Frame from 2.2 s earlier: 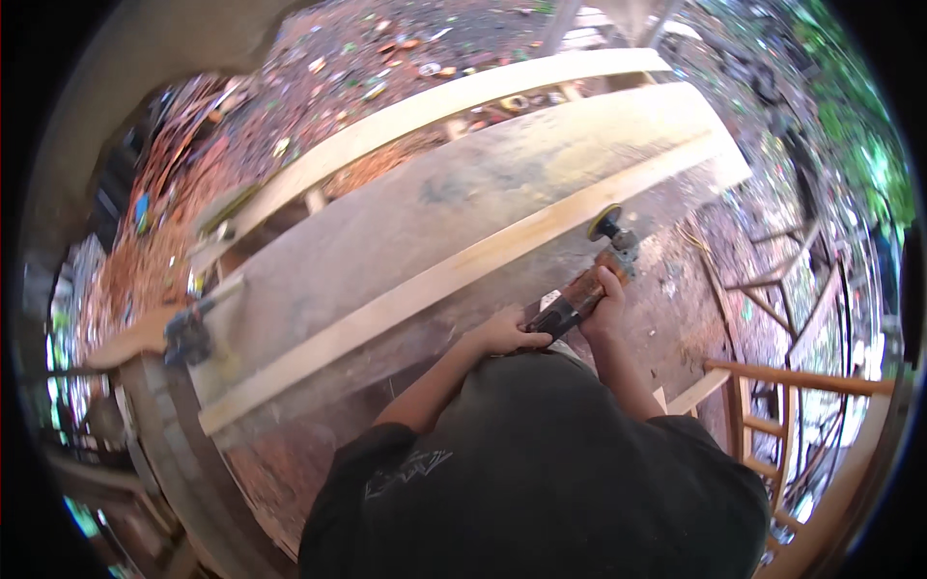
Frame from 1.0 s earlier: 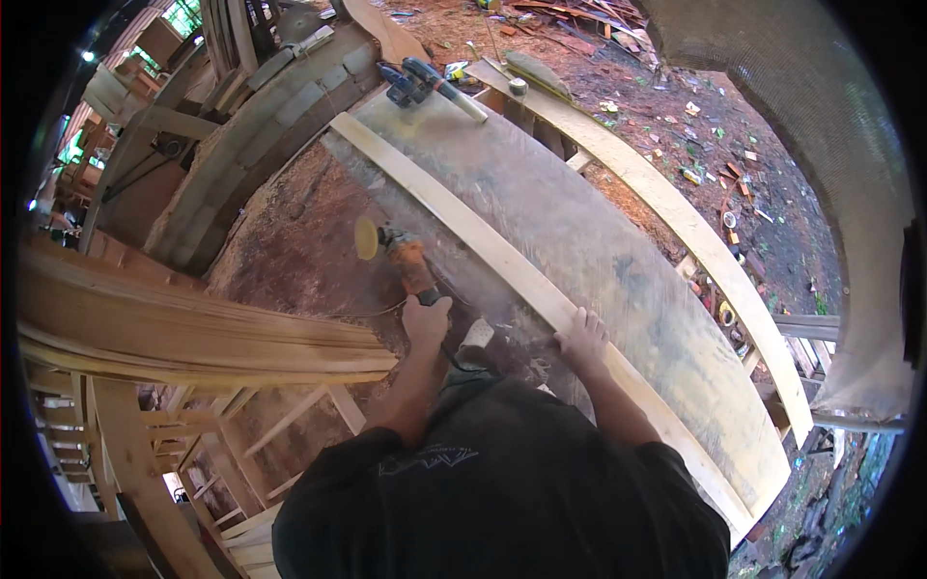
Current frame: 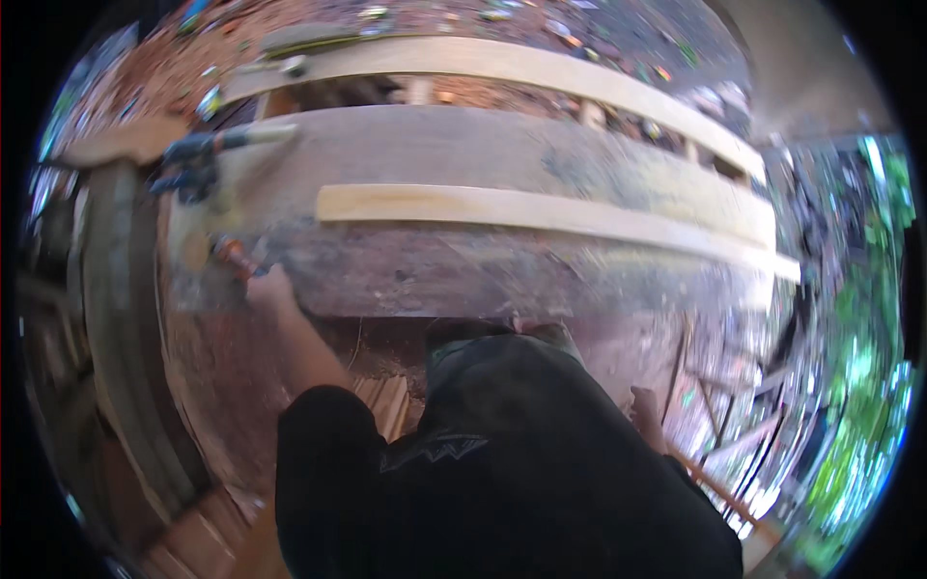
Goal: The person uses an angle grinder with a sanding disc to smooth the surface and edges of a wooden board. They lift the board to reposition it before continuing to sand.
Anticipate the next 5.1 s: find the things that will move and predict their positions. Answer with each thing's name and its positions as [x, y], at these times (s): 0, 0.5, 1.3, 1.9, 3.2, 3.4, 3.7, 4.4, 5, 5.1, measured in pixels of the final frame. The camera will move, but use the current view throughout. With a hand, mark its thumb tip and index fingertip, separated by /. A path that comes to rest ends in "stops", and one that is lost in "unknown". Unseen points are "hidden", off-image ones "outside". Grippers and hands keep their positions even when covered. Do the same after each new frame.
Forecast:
pale smooth wooden board: [558, 214] [594, 210] [576, 303] [613, 360] [522, 499] [520, 504] [497, 540] stops
left hand: [276, 266]/[264, 279] [395, 215]/[398, 197] [221, 366]/[216, 385] [389, 61]/[356, 66] [550, 340]/[548, 330] [530, 385]/[535, 376] [563, 469]/[564, 455] outside outside outside
right hand: [630, 385]/[631, 390] [602, 388]/[608, 388] [685, 292]/[674, 273] [642, 394]/[645, 374] [522, 489]/[517, 477] [481, 485]/[477, 479] [410, 511]/[406, 505] outside outside outside

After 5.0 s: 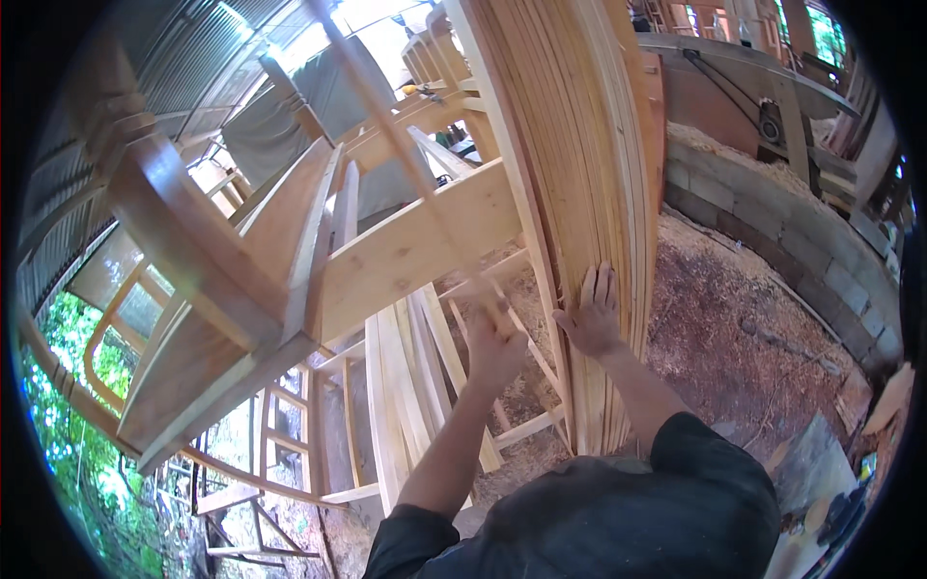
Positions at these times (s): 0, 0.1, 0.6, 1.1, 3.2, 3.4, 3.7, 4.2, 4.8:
orange angle grinder with sanding disc: [775, 551] [775, 551] [775, 551] [775, 551] [775, 551] [775, 551] [775, 551] [775, 551] [784, 532]
yellowish wooden board with dark streaks: [410, 162] [351, 216] outside hidden outside outside outside outside outside
left hand: [512, 330]/[498, 306] [496, 362]/[482, 343] outside unknown
right hand: [556, 315]/[594, 269] [556, 318]/[594, 270] [562, 377]/[562, 360] [468, 503]/[472, 503] outside outside outside outside outside

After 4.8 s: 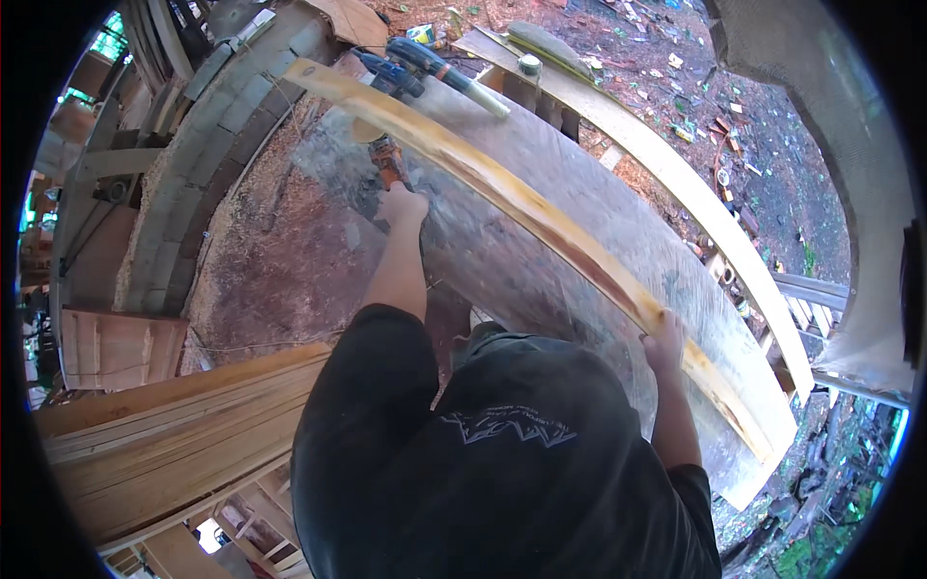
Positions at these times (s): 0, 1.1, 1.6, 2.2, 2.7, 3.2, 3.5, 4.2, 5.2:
orange angle grinder with sanding disc: [388, 166] [567, 294] [720, 452] [680, 530] [712, 549] [713, 486] [712, 486] [708, 550] [751, 501]
yellowish wooden board with dark streaks: [543, 221] [626, 324] [645, 340] [643, 394] [698, 481] stops
left hand: [423, 193]/[398, 193] [489, 316]/[477, 298] [620, 329]/[621, 310] [572, 363]/[582, 334] [646, 446]/[665, 436] [652, 416]/[659, 407] [644, 418]/[652, 406] [631, 496]/[627, 490] [677, 447]/[663, 446]
right hand: [646, 335]/[665, 312] [588, 330]/[588, 319] [687, 424]/[684, 420] [652, 515]/[654, 510] [700, 482]/[706, 467] [543, 530]/[549, 511] [546, 534]/[552, 516] [664, 518]/[665, 504] [692, 472]/[693, 464]

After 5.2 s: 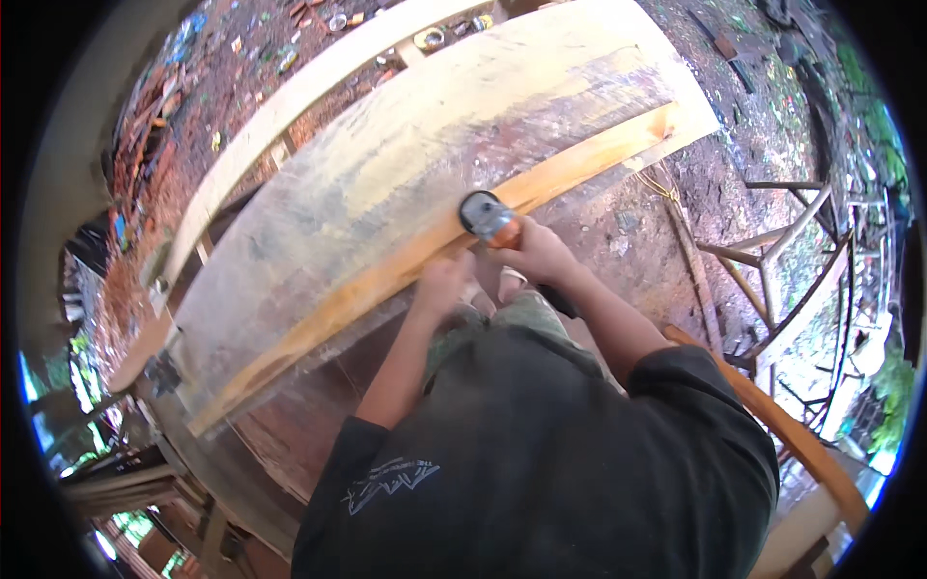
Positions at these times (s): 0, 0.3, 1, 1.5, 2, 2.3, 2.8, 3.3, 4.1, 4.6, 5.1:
orange angle grinder with sanding disc: [505, 234] [460, 248] [663, 150] [692, 130] [585, 179] [498, 229] [622, 169] [675, 138] [662, 154] [560, 215] [680, 167]
yellowish wooden board with dark streaks: [413, 258] [407, 270] [464, 249] [479, 241] [459, 244] [439, 247] [458, 234] [491, 223] [481, 232] [482, 223] [490, 222]
left hand: [461, 256]/[465, 266] [352, 261]/[357, 263] [355, 243]/[344, 264] [355, 247]/[345, 264] [366, 238]/[359, 254] [370, 232]/[364, 248] [374, 225]/[361, 237] [415, 195]/[403, 214] [419, 197]/[407, 215] [423, 189]/[413, 206] [416, 194]/[405, 213]
right hand: [501, 252]/[513, 232] [465, 268]/[483, 243] [650, 160]/[654, 158] [679, 135]/[681, 136] [568, 195]/[575, 188] [498, 249]/[514, 234] [611, 186]/[621, 179] [664, 146]/[673, 154] [645, 163]/[653, 163] [557, 232]/[570, 215] [664, 177]/[672, 179]

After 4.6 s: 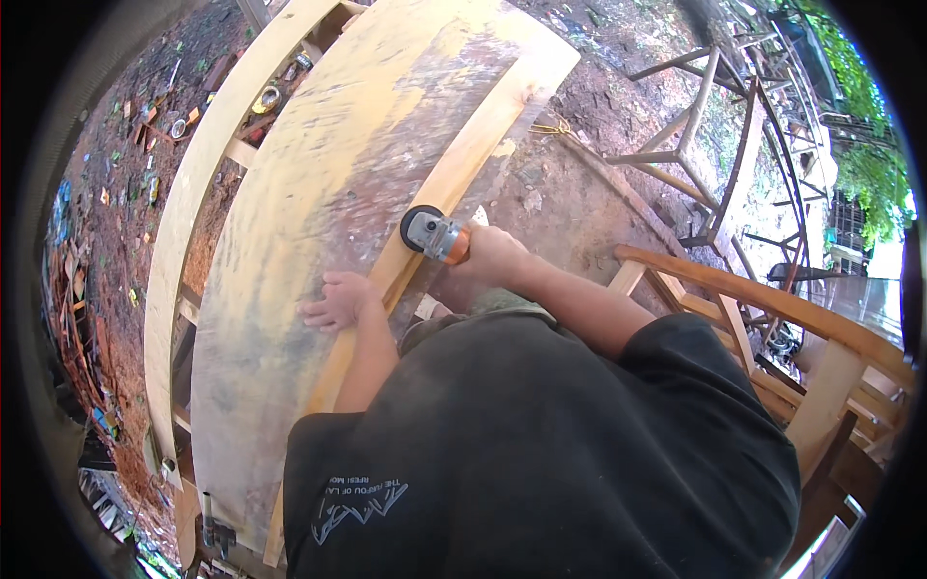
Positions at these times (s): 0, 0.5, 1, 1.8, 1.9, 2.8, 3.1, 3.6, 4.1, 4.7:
orange angle grinder with sanding disc: [455, 245] [556, 125] [566, 96] [570, 89] [567, 83] [528, 143] [483, 205] [403, 322] [401, 337] [476, 235]
yellowish wooden board with dark streaks: [394, 268] [403, 259] [409, 246] [414, 248] [410, 251] [389, 267] [355, 291] stops
left hand: [324, 277]/[325, 292] [320, 285]/[322, 302] [318, 287]/[318, 305] [320, 290]/[317, 310] [321, 288]/[318, 308] [326, 278]/[322, 295] [413, 278]/[418, 285] [397, 330]/[422, 320] [381, 346]/[410, 333] [458, 231]/[478, 231]
right hand: [459, 266]/[465, 238] [544, 145]/[553, 139] [556, 115]/[561, 113] [560, 105]/[568, 105] [557, 99]/[564, 98] [520, 167]/[524, 155] [481, 234]/[488, 218] [403, 342]/[408, 317] [414, 358]/[419, 321] [484, 257]/[483, 232]

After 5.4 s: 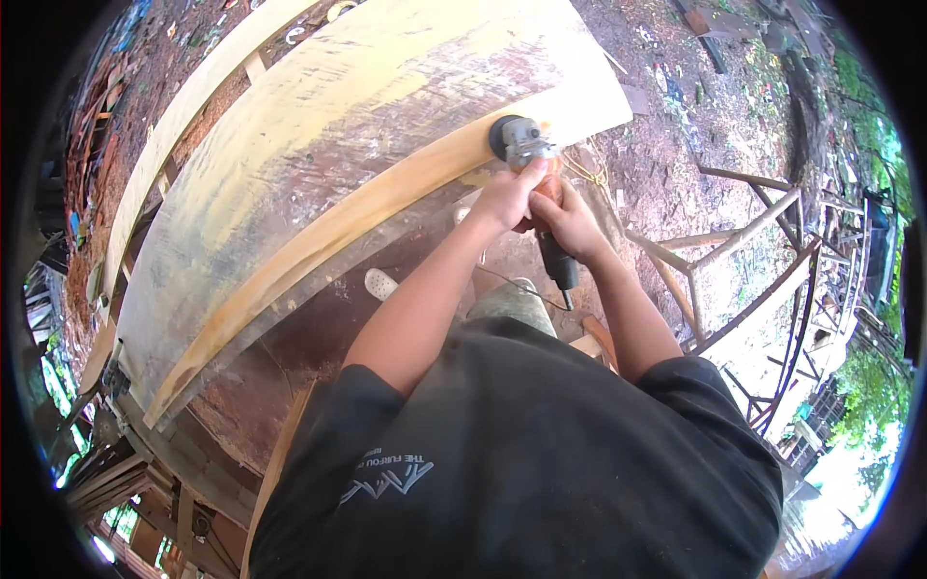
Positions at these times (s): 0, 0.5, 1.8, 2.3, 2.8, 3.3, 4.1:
orange angle grinder with sanding disc: [543, 177] [575, 161] [256, 336] [266, 312] [321, 267] [249, 331] [365, 226]
yellowish wooden board with dark streaks: [355, 213] [355, 213] [355, 213] [355, 213] [355, 213] [355, 213] [284, 264]
left hand: [541, 158]/[546, 188] [591, 142]/[585, 166] [240, 336]/[257, 326] [250, 309]/[269, 298] [302, 264]/[326, 260] [234, 329]/[246, 321] [250, 226]/[262, 224]
right hand: [531, 197]/[535, 192] [568, 168]/[561, 174] [257, 356]/[275, 328] [263, 337]/[283, 310] [319, 285]/[340, 265] [251, 353]/[270, 320] [352, 253]/[379, 228]

